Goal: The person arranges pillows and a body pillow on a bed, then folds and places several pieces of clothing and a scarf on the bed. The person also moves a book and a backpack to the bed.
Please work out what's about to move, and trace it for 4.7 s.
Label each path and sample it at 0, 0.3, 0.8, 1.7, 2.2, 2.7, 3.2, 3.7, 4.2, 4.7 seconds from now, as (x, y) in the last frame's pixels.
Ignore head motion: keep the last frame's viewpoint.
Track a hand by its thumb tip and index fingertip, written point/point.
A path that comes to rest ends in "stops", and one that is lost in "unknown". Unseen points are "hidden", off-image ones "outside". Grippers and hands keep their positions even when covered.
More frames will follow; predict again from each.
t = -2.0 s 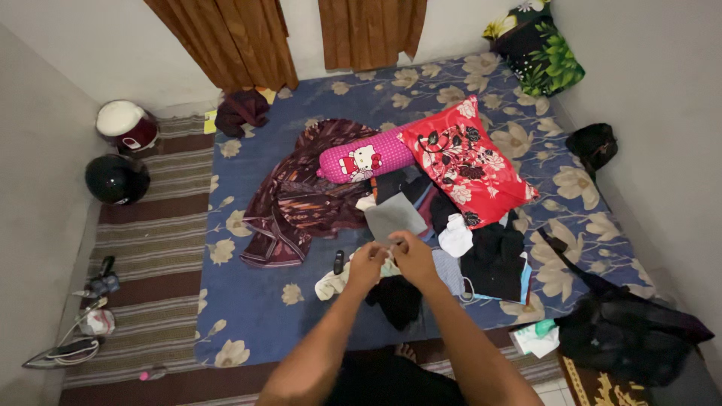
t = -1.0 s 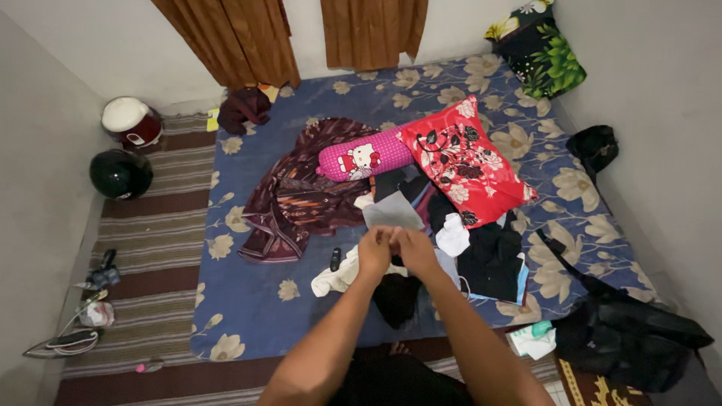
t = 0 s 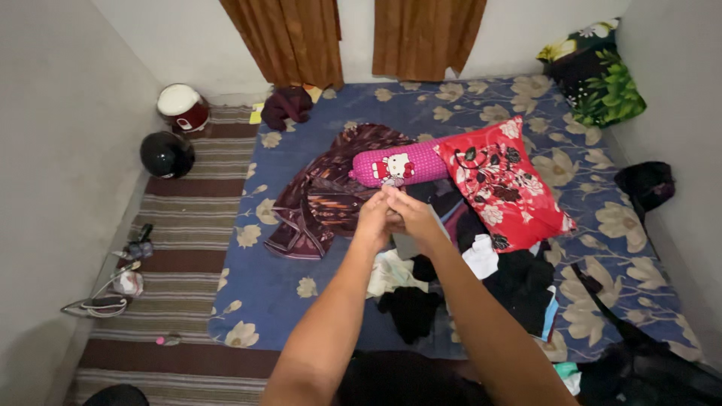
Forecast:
gray printed shirt: (411, 239) (411, 239) (411, 239) (411, 239) (411, 239) (411, 239) (419, 229) (420, 229) (423, 233) (428, 231)
left hand: (391, 195)/(395, 193) (373, 194)/(376, 201) (371, 196)/(378, 195) (400, 182)/(404, 185) (413, 204)/(417, 207) (410, 214)/(411, 212) (398, 221)/(394, 220) (404, 227)/(401, 225) (384, 229)/(402, 228) (409, 222)/(408, 213)
right hand: (393, 201)/(385, 191) (375, 204)/(369, 192) (373, 203)/(368, 189) (402, 182)/(400, 175) (413, 207)/(412, 199) (414, 220)/(416, 211) (436, 226)/(447, 217) (433, 229)/(441, 225) (443, 223)/(444, 214) (453, 235)/(456, 226)

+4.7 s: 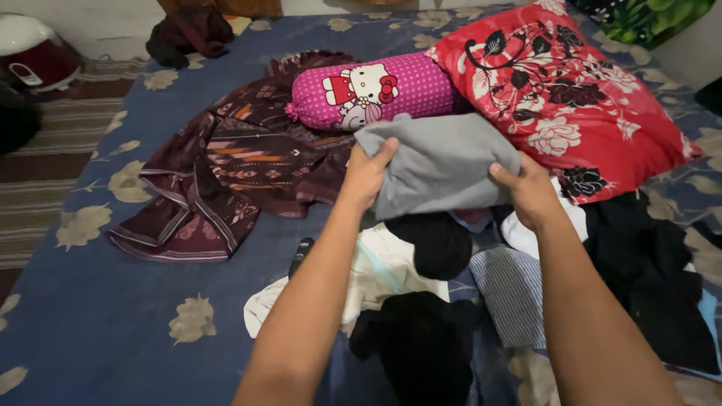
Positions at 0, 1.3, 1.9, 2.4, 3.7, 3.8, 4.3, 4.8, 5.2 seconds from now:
gray printed shirt: (438, 165) (447, 261) (458, 216) (495, 241) outside outside outside hidden hidden
left hand: (396, 141)/(393, 126) (421, 248)/(403, 247) (451, 193)/(472, 179) (458, 210)/(426, 190) outside outside outside (629, 165)/(622, 160) (567, 128)/(560, 122)
right hand: (493, 168)/(494, 154) (476, 250)/(481, 230) (469, 210)/(470, 171) (523, 219)/(525, 210) outside outside outside outside (661, 138)/(669, 126)

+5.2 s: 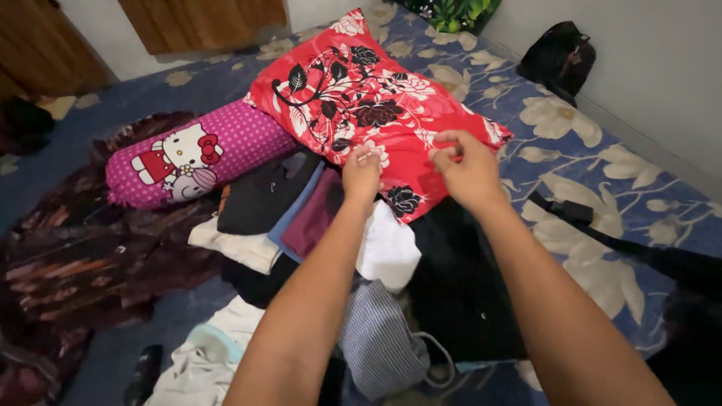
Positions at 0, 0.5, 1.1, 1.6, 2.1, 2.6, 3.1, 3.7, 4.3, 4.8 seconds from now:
small black bag: (558, 61) (558, 61) (558, 61) (558, 61) (558, 61) (554, 52) (556, 82) (600, 117) (605, 101) (605, 101)
left hand: (378, 153)/(374, 146) (381, 140)/(375, 135) (382, 81)/(376, 78) (426, 69)/(425, 62) (518, 58)/(518, 59) (544, 64)/(539, 66) (548, 101)/(545, 101) (579, 107)/(578, 107) (403, 58)/(399, 57) (338, 124)/(307, 136)
right hand: (435, 155)/(440, 140) (409, 116)/(409, 105) (417, 43)/(419, 30) (454, 22)/(456, 12) (542, 33)/(545, 26) (563, 41)/(577, 22) (583, 74)/(597, 68) (620, 129)/(644, 111) (433, 65)/(435, 56) (383, 84)/(403, 72)

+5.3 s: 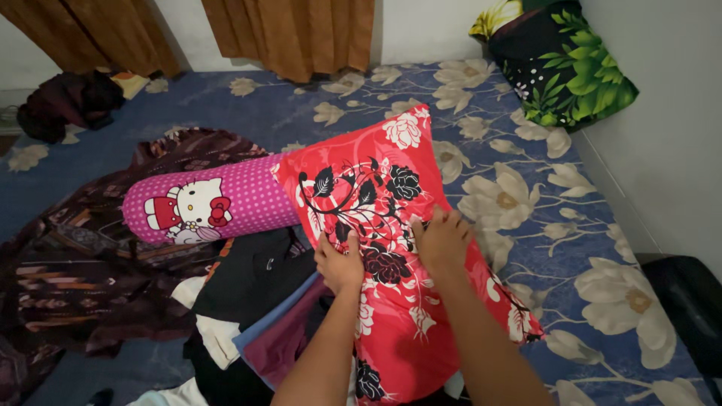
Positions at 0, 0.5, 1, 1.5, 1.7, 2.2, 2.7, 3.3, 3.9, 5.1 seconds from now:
red floral pillow: (393, 248) (394, 253) (418, 255) (510, 276) (507, 276) (506, 266) (555, 258) (601, 250) stops
left hand: (356, 234)/(322, 235) (346, 253)/(335, 265) (354, 249)/(358, 257) (467, 275)/(436, 267) (472, 264)/(442, 261) (478, 259)/(448, 255) (519, 246)/(505, 241) (431, 186)/(427, 178) (337, 252)/(337, 235) unknown
right hand: (415, 222)/(439, 209) (421, 228)/(438, 228) (474, 210)/(476, 220) (555, 252)/(565, 250) (554, 253)/(575, 245) (552, 242)/(567, 258) (630, 231)/(639, 242) (477, 191)/(479, 189) (367, 257)/(363, 255) unknown

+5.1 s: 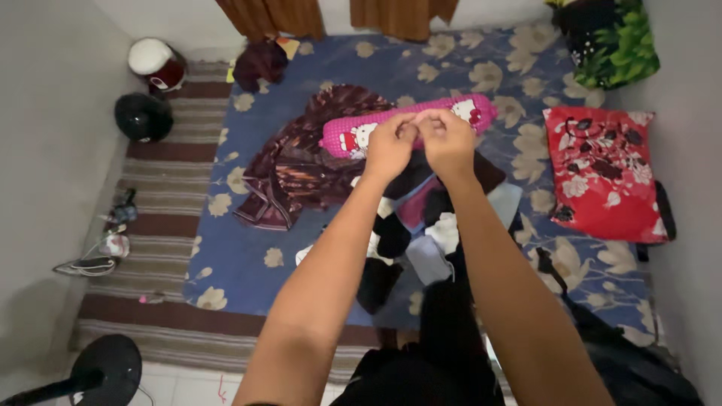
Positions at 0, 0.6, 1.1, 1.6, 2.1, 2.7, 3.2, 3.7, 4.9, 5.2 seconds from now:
left hand: (411, 126)/(414, 119) (327, 80)/(330, 74) (292, 16)/(298, 17) outside outside outside outside outside outside/(646, 1) (626, 16)/(629, 17)
right hand: (422, 119)/(419, 120) (331, 73)/(330, 72) (296, 9)/(302, 14) outside outside outside outside outside outside (629, 17)/(630, 21)

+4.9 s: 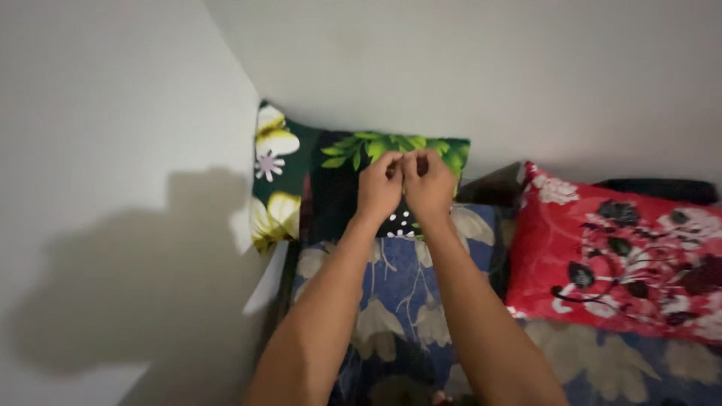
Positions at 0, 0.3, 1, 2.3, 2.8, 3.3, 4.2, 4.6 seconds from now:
dark green patterned pillow: (355, 180) (355, 180) (359, 180) (402, 210) (404, 211) (407, 228) (396, 183) (392, 175)
left hand: (405, 160)/(404, 156) (388, 179)/(389, 174) (297, 186)/(260, 174) (364, 200)/(352, 175) (305, 211)/(303, 217) (260, 179)/(239, 150) (322, 179)/(302, 158) (378, 190)/(376, 166)
right hand: (411, 155)/(415, 154) (396, 177)/(400, 176) (427, 200)/(453, 204) (427, 197)/(440, 177) (476, 228)/(506, 222) (548, 175)/(556, 160) (466, 177)/(492, 156) (383, 188)/(388, 164)

